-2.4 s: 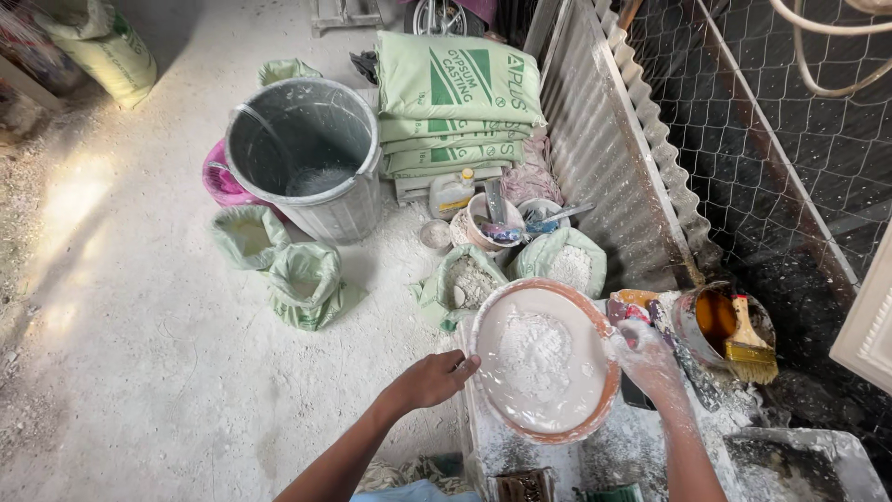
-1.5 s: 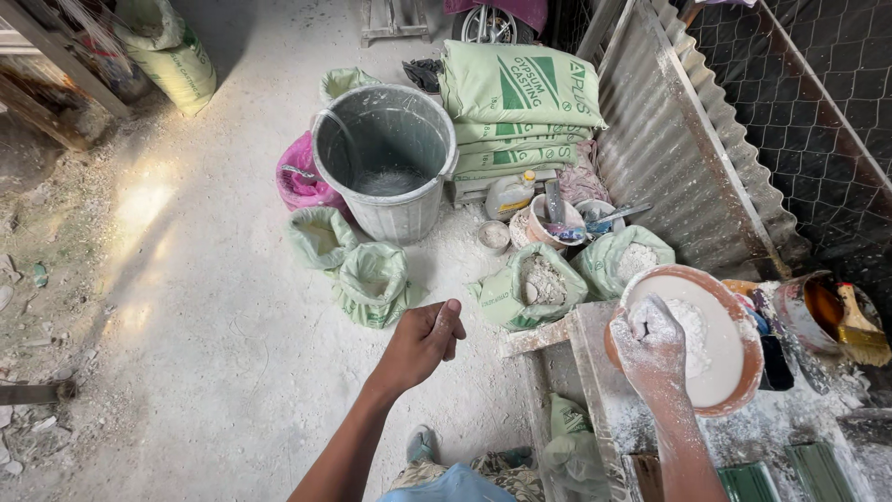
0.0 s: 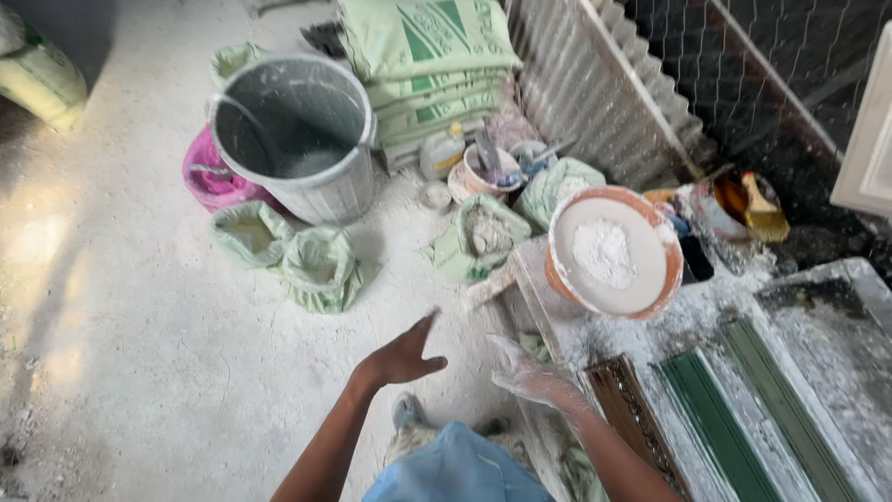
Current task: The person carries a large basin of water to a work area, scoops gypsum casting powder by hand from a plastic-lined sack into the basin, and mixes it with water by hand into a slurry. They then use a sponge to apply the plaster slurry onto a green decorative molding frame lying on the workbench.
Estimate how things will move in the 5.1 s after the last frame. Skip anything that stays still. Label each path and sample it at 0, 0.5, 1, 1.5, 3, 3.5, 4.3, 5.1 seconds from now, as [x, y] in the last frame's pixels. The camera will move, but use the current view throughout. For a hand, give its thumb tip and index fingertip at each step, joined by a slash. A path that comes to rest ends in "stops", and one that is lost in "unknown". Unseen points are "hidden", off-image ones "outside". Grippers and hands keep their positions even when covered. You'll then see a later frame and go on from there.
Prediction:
left hand: [448, 341]/[434, 311] [429, 346]/[408, 322] [446, 470]/[443, 466] [447, 457]/[440, 458] outside outside outside outside
right hand: [490, 372]/[490, 336] [491, 374]/[485, 354] [519, 439]/[518, 437] [531, 432]/[529, 429] [604, 446]/[594, 440] [581, 469]/[577, 468] outside outside/[679, 489]

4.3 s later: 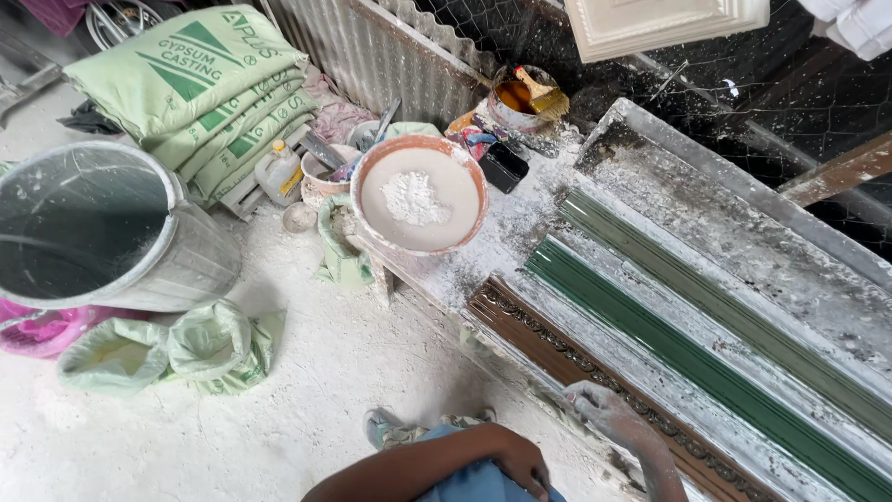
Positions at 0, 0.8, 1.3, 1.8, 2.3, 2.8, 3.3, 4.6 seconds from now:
left hand: [543, 498]/[540, 488] [560, 453]/[559, 452] [437, 355]/[439, 356] [379, 290]/[384, 289] [373, 210]/[362, 199] [382, 206]/[363, 195] stops
right hand: [574, 399]/[566, 400] [587, 366]/[579, 358] [550, 334]/[537, 322] [529, 299]/[521, 292] [484, 263]/[478, 254] [475, 221]/[470, 210] [476, 229]/[473, 221] [451, 193]/[451, 192]

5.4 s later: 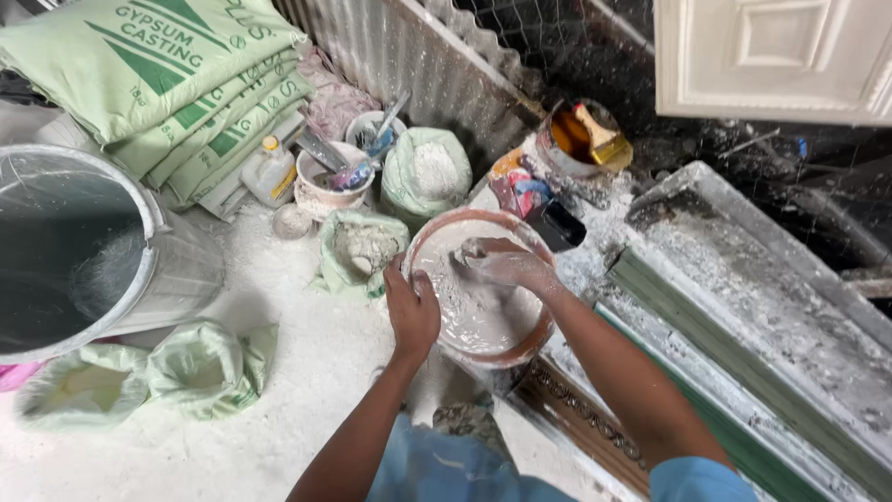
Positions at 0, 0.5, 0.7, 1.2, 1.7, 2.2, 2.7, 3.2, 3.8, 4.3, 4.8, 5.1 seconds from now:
orange plastic mixing basin: [481, 289] [482, 288] [481, 288] [482, 288] [482, 289] [483, 289] [483, 287] [482, 290] [473, 289] [482, 306] [489, 314] [490, 316]
left hand: [421, 274]/[401, 253] [421, 275]/[405, 255] [421, 274]/[405, 254] [421, 273]/[405, 255] [421, 274]/[406, 255] [419, 275]/[406, 256] [419, 273]/[406, 253] [417, 278]/[403, 259] [398, 276]/[386, 257] [429, 239]/[422, 221] [463, 258]/[464, 241] [463, 260]/[466, 242]
right hand: [474, 260]/[474, 243] [472, 297]/[479, 285] [470, 264]/[471, 269] [463, 253]/[460, 262] [464, 260]/[466, 267] [438, 293]/[447, 297] [451, 300]/[458, 306] [479, 291]/[483, 293] [457, 292]/[463, 290] [440, 317]/[455, 309] [438, 332]/[440, 336] [442, 327]/[442, 330]

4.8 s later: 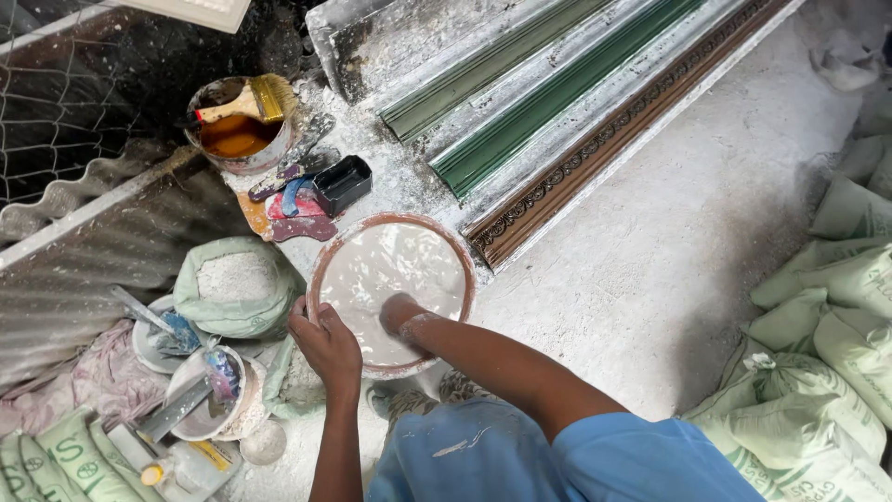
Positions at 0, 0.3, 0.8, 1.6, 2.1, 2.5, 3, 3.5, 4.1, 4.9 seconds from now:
orange plastic mixing basin: [390, 294] [393, 296] [397, 292] [399, 289] [399, 289] [400, 291] [391, 289] [365, 298] [353, 304] [351, 303]
left hand: [326, 307]/[307, 300] [329, 308]/[309, 299] [330, 305]/[309, 295] [332, 300]/[313, 291] [334, 301]/[314, 292] [333, 303]/[313, 292] [312, 299]/[302, 291] [249, 354]/[246, 350] [297, 378]/[278, 392] [300, 385]/[284, 393]
right hand: [395, 328]/[399, 326] [391, 323]/[393, 322] [383, 317]/[384, 316] [395, 309]/[400, 299] [403, 282]/[404, 281] [404, 272]/[407, 275] [386, 290]/[381, 280] [361, 309]/[360, 305] [339, 308]/[327, 302] [356, 291]/[349, 310]

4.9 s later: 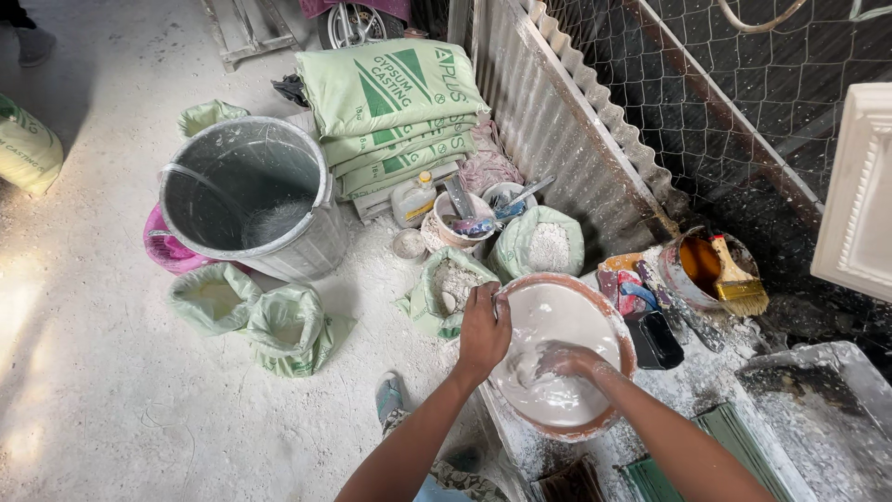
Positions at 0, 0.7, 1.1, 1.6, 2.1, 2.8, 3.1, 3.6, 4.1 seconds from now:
right hand: [539, 373]/[522, 362] [528, 370]/[530, 371] [531, 373]/[531, 368] [526, 343]/[511, 334] [531, 384]/[519, 381] [538, 379]/[538, 377] [547, 379]/[542, 377] [532, 380]/[532, 380] [537, 375]/[536, 375]

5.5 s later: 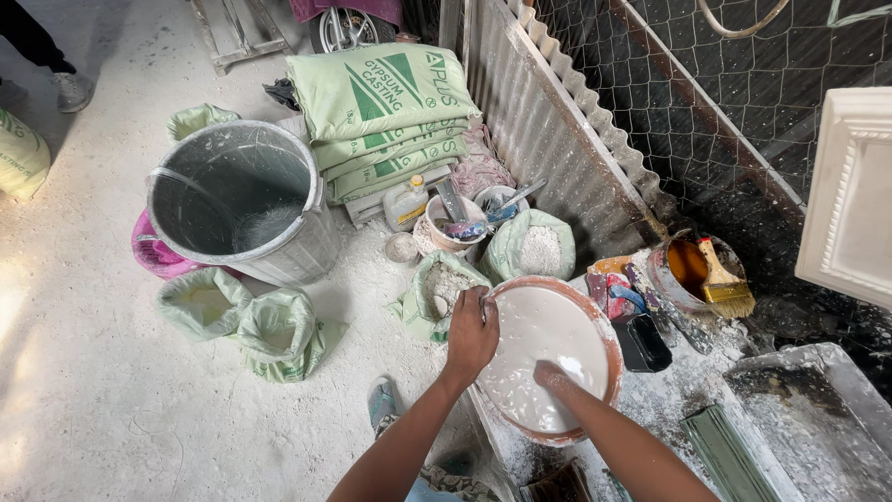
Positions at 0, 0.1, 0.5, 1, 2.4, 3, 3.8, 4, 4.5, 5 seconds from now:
left hand: [489, 300]/[484, 291] [489, 300]/[484, 291] [491, 301]/[486, 291] [492, 303]/[487, 292] [504, 324]/[499, 304] [497, 320]/[492, 303] stops
right hand: [534, 374]/[535, 376] [532, 378]/[533, 380] [531, 372]/[532, 374] [516, 380]/[523, 387] [521, 402]/[532, 408] [514, 357]/[514, 369] [484, 375]/[487, 369] [488, 379]/[495, 378] [503, 373]/[516, 371] [499, 385]/[502, 380]

